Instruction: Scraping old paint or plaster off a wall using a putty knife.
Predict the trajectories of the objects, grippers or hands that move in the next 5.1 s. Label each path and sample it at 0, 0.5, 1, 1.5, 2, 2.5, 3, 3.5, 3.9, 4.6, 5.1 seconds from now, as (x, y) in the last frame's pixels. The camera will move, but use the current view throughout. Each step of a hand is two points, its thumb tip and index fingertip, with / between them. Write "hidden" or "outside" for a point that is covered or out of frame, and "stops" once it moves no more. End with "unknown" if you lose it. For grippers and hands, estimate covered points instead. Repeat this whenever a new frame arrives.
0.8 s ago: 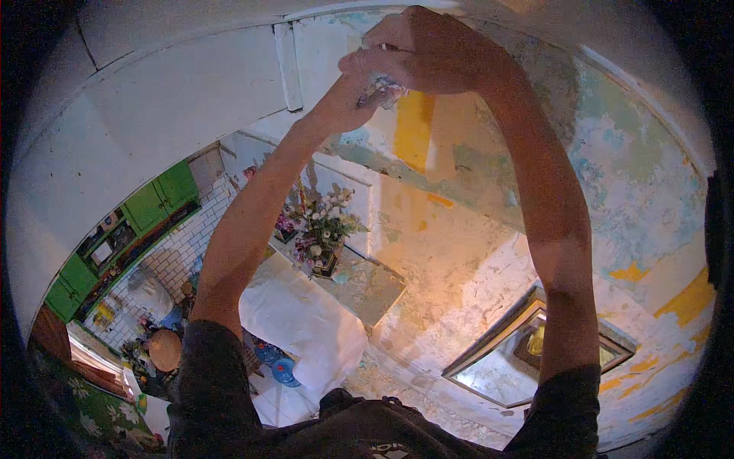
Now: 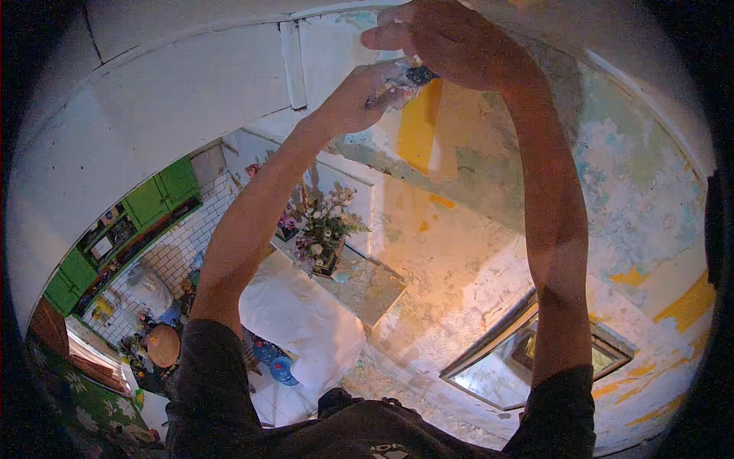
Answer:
putty knife with dark handle: (411, 78) (400, 90) (412, 85) (418, 89) (423, 87) (400, 90) (410, 79) (417, 94) hidden hidden hidden
left hand: (398, 91)/(408, 74) (409, 98)/(416, 76) (400, 100)/(413, 80) (410, 98)/(428, 82) (417, 100)/(429, 86) (387, 97)/(398, 75) (423, 104)/(425, 70) (448, 95)/(444, 79) (417, 82)/(408, 72) (420, 76)/(410, 65) (417, 66)/(408, 54)
right hand: (381, 41)/(395, 36) (374, 64)/(395, 64) (395, 56)/(410, 53) (391, 60)/(429, 66) (392, 61)/(427, 63) (373, 70)/(396, 65) (425, 65)/(439, 61) (426, 59)/(452, 66) (379, 62)/(418, 46) (315, 55)/(342, 54) (319, 33)/(353, 38)

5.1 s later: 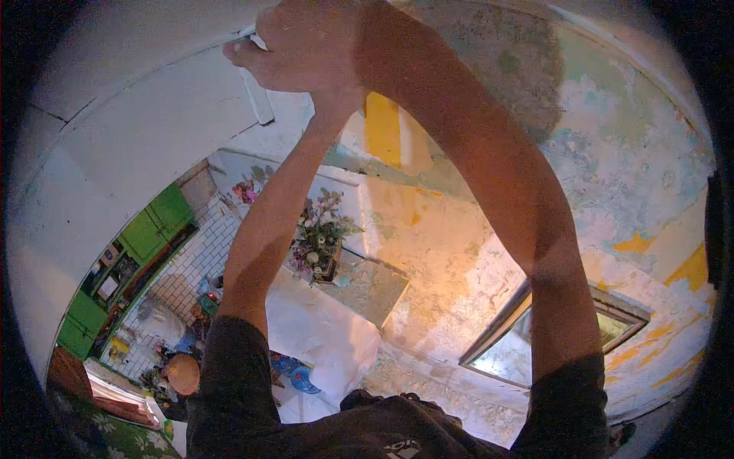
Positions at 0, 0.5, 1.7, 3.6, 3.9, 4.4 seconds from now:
left hand: (372, 59)/(361, 48) (371, 68)/(364, 58) (356, 61)/(344, 50) (363, 56)/(349, 42) (348, 58)/(340, 51) (356, 182)/(347, 173)
right hand: (249, 51)/(291, 46) (227, 75)/(270, 57) (215, 74)/(272, 52) (226, 65)/(264, 48) (237, 87)/(274, 55) (343, 184)/(371, 168)

